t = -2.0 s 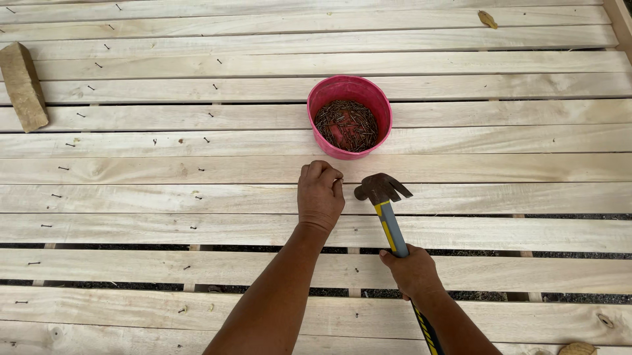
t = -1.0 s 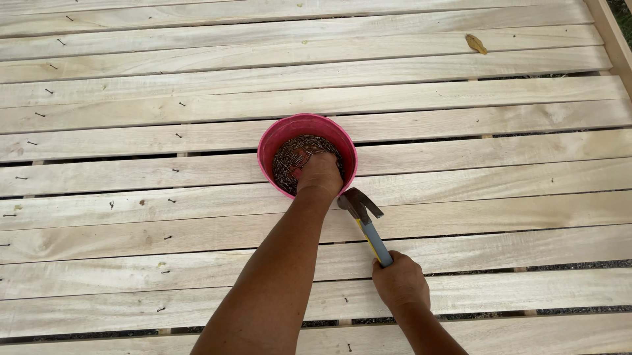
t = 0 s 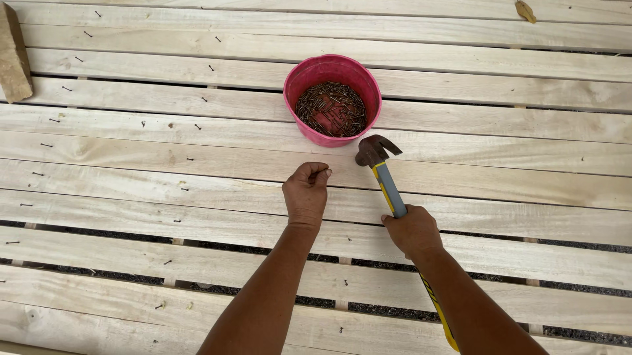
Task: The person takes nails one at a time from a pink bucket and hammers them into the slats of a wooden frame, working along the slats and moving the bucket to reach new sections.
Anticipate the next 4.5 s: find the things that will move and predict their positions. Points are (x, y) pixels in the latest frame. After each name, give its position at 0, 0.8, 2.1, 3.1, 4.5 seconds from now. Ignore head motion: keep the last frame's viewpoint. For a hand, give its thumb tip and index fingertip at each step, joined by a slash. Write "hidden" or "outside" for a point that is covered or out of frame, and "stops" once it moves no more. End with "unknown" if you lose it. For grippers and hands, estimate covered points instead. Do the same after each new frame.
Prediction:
claw hammer with grey and yellow handle: (388, 187) (386, 215) (389, 214) (387, 227) (363, 152)
pink plastic bucket: (332, 100) (332, 100) (332, 100) (332, 100) (297, 78)
small metal nail: (328, 173) (348, 201) (333, 202) (330, 199) (346, 203)
left hand: (329, 171)/(328, 169) (348, 197)/(347, 199) (329, 201)/(329, 201) (329, 200)/(327, 198) (318, 109)/(338, 93)
right hand: (383, 220)/(394, 225) (383, 249)/(393, 255) (386, 249)/(396, 253) (382, 256)/(391, 260) (359, 180)/(369, 187)

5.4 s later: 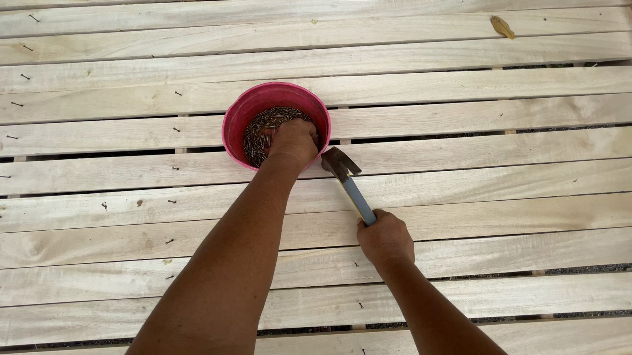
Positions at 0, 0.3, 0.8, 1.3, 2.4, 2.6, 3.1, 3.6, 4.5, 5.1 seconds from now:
claw hammer with grey and yellow handle: (354, 193) (350, 189) (350, 183) (374, 203) (378, 227) (378, 227) (376, 220) (385, 234) stops
small metal nail: hidden hidden (293, 129) (333, 179) (326, 213) (327, 214) (324, 204) (338, 207) stops
left hand: (310, 147)/(317, 143) (314, 142)/(316, 139) (297, 130)/(297, 129) (337, 182)/(338, 181) (313, 225)/(326, 207) (316, 218)/(330, 213) (321, 204)/(322, 195) (335, 207)/(339, 205) (340, 209)/(341, 206) (342, 210)/(344, 209)
right hand: (360, 220)/(364, 227) (358, 218)/(363, 226) (355, 216)/(364, 220) (365, 232)/(378, 242) (373, 257)/(382, 261) (373, 257)/(382, 259) (374, 255)/(385, 264) (386, 269)/(395, 270) stops

